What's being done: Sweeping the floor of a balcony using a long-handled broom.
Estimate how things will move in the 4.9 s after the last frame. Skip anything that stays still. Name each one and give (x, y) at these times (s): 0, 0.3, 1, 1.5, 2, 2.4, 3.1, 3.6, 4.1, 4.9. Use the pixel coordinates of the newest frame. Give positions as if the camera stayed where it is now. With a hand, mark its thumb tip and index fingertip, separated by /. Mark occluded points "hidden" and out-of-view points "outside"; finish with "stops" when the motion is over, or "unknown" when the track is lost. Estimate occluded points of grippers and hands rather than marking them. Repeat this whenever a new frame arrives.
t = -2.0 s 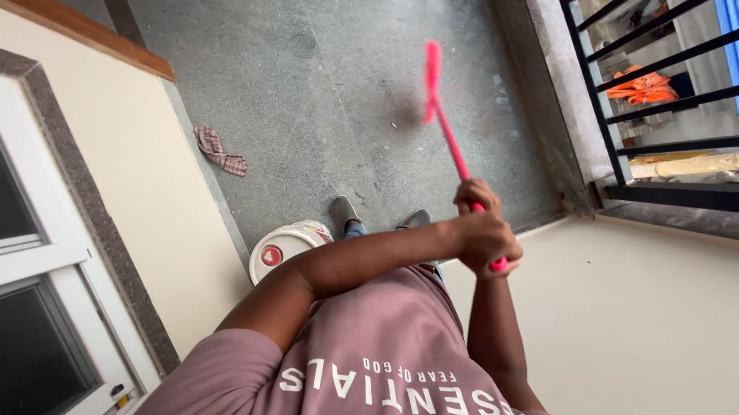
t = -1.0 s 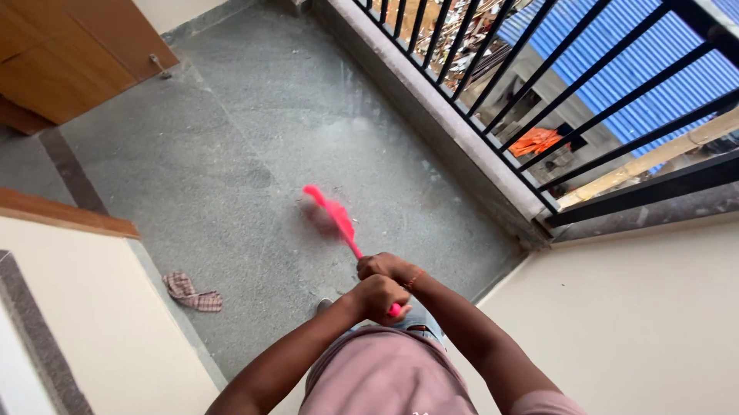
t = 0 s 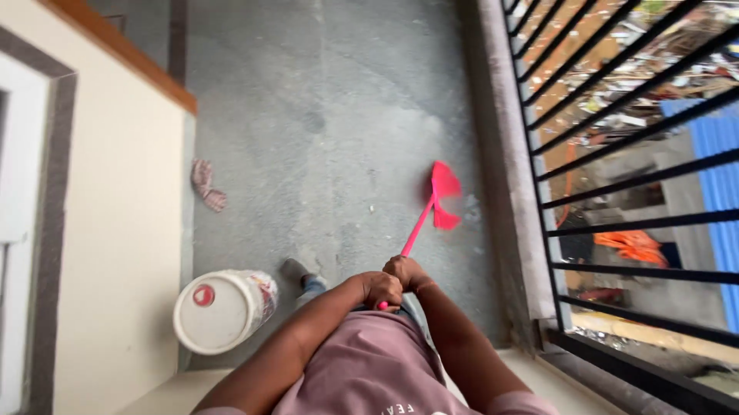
pink long-handled broom: (428, 207) (346, 178) (464, 201) (321, 148) (397, 133) (439, 154) (321, 117) (474, 114) (370, 97) (442, 51)
left hand: (390, 305)/(387, 302) (361, 290)/(352, 287) (413, 307)/(410, 300) (291, 270)/(291, 268) (358, 218)/(350, 211) (407, 231)/(399, 225) (368, 180)/(356, 181) (453, 195)/(446, 189) (375, 182)/(366, 178) (378, 161)/(375, 154)
right hand: (386, 280)/(387, 274) (346, 266)/(345, 261) (416, 272)/(419, 270) (305, 230)/(306, 227) (360, 197)/(364, 196) (404, 218)/(404, 215) (343, 183)/(342, 176) (440, 179)/(437, 171) (366, 175)/(367, 171) (389, 138)/(391, 136)

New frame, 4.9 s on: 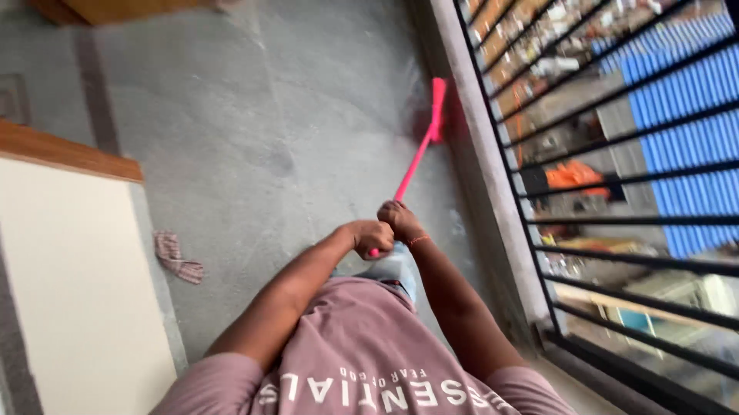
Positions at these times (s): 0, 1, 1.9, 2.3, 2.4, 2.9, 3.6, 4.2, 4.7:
pink long-handled broom: (423, 146) (373, 110) (303, 157) (321, 99) (344, 83) (362, 119) (334, 46) (344, 36) (284, 19)
left hand: (381, 276)/(377, 271) (385, 234)/(377, 234) (404, 229)/(398, 230) (402, 200)/(391, 200) (405, 188)/(394, 186) (342, 188)/(333, 185) (366, 122)/(351, 118) (370, 121)/(369, 119) (380, 76)/(372, 78)
right hand: (380, 233)/(382, 230) (358, 206)/(360, 204) (354, 218)/(351, 215) (364, 187)/(356, 185) (374, 170)/(366, 167) (346, 184)/(340, 178) (347, 118)/(346, 115) (353, 116)/(352, 114) (341, 83)/(337, 81)

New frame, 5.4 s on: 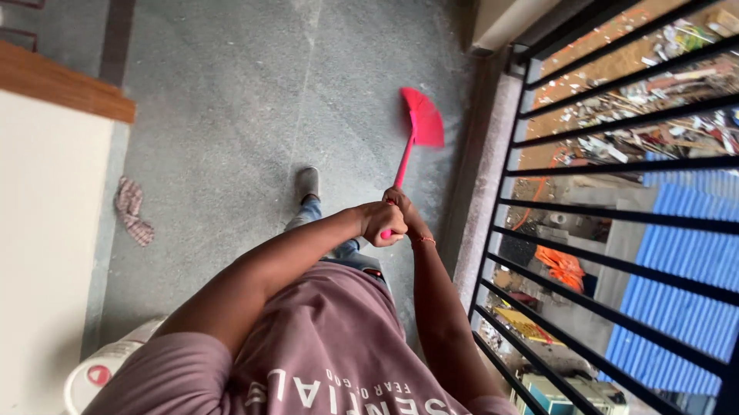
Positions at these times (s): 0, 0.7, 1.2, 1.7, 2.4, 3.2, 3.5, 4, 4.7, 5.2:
pink long-handled broom: (410, 144) (238, 59) (393, 57) outside (435, 4) outside outside outside outside outside
left hand: (395, 237)/(387, 233) (334, 120)/(321, 119) (364, 147)/(356, 140) (435, 69)/(416, 71) (450, 91)/(441, 87) (472, 13)/(456, 9) (438, 1)/outside outside outside outside
right hand: (386, 203)/(386, 202) (328, 130)/(319, 123) (370, 133)/(362, 124) (382, 86)/(380, 81) (424, 82)/(420, 67) (427, 3)/(434, 6) outside/(414, 0) outside outside outside

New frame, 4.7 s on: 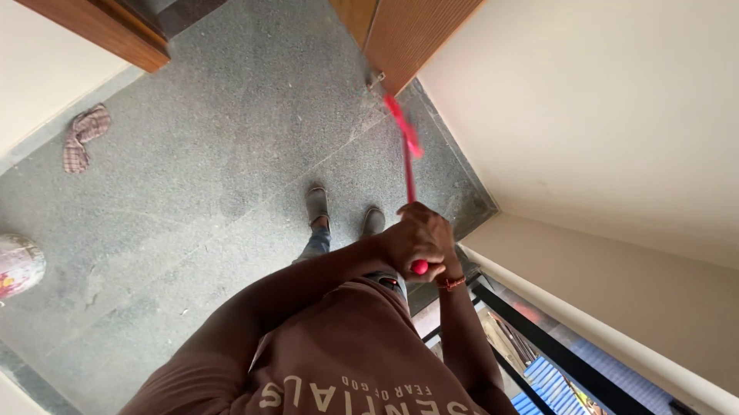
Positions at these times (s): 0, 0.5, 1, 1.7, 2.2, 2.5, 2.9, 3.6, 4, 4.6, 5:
pink long-handled broom: (408, 156) (451, 169) (374, 166) (365, 174) (243, 187) (159, 247) (278, 161) (266, 233) (341, 125) (220, 131) (207, 49)
left hand: (436, 264)/(421, 263) (432, 246)/(427, 246) (369, 255)/(365, 259) (373, 269)/(363, 269) (317, 279)/(310, 280) (277, 284)/(272, 288) (373, 259)/(360, 260) (370, 288)/(362, 293) (398, 216)/(388, 218) (325, 192)/(321, 193) (347, 105)/(340, 109)
right hand: (406, 225)/(402, 221) (411, 221)/(408, 213) (346, 236)/(348, 232) (355, 233)/(350, 225) (279, 241)/(277, 237) (234, 271)/(235, 267) (328, 231)/(325, 228) (318, 269)/(318, 267) (366, 192)/(365, 187) (294, 179)/(286, 180) (296, 92)/(281, 92)

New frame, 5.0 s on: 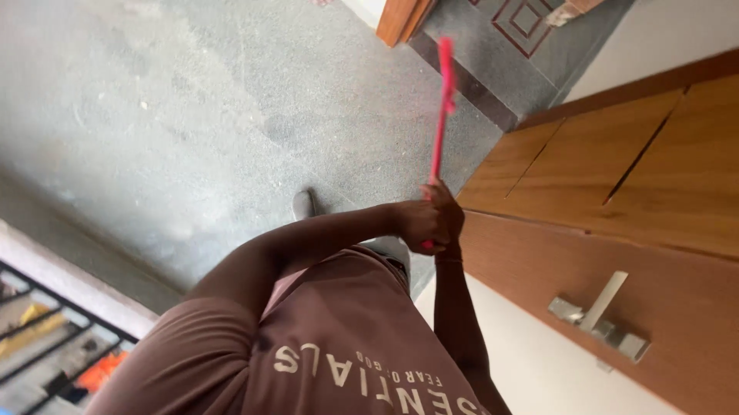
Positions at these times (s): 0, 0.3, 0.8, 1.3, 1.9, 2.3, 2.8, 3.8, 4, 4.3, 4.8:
pink long-handled broom: (442, 122) (434, 161) (361, 198) (359, 171) (350, 128) (266, 210) (406, 82) (348, 226) (400, 156) (433, 78) (373, 203)
left hand: (436, 248)/(431, 242) (450, 241)/(443, 236) (428, 239)/(422, 240) (482, 210)/(465, 207) (420, 203)/(413, 202) (366, 215)/(363, 216) (508, 101)/(497, 99) (461, 170)/(457, 177) (495, 136)/(485, 148) (501, 111)/(494, 118) (468, 166)/(466, 167)
right hand: (429, 197)/(425, 185) (432, 200)/(430, 189) (387, 222)/(376, 213) (455, 213)/(449, 212) (387, 178)/(385, 175) (325, 227)/(318, 226) (447, 133)/(431, 126) (412, 203)/(410, 204) (440, 167)/(436, 162) (453, 125)/(446, 121) (423, 191)/(419, 191)

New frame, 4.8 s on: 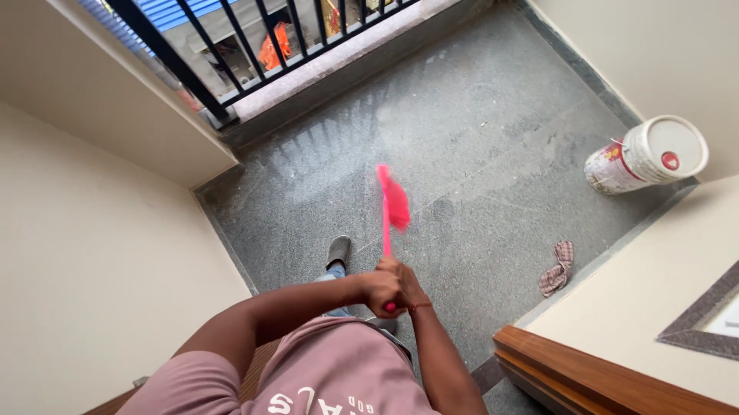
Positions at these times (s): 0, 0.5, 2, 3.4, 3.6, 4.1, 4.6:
pink long-handled broom: (388, 221) (482, 264) (462, 226) (553, 215) (535, 170) (533, 96) (562, 151)
left hand: (396, 315)/(395, 313) (440, 335)/(431, 325) (434, 283)/(430, 272) (538, 240)/(534, 242) (507, 196)/(504, 196) (539, 173)/(533, 169) (571, 184)/(568, 183)
right hand: (379, 277)/(379, 274) (435, 299)/(441, 296) (441, 261)/(445, 252) (510, 235)/(512, 231) (478, 188)/(479, 189) (513, 161)/(516, 157) (536, 190)/(535, 187)

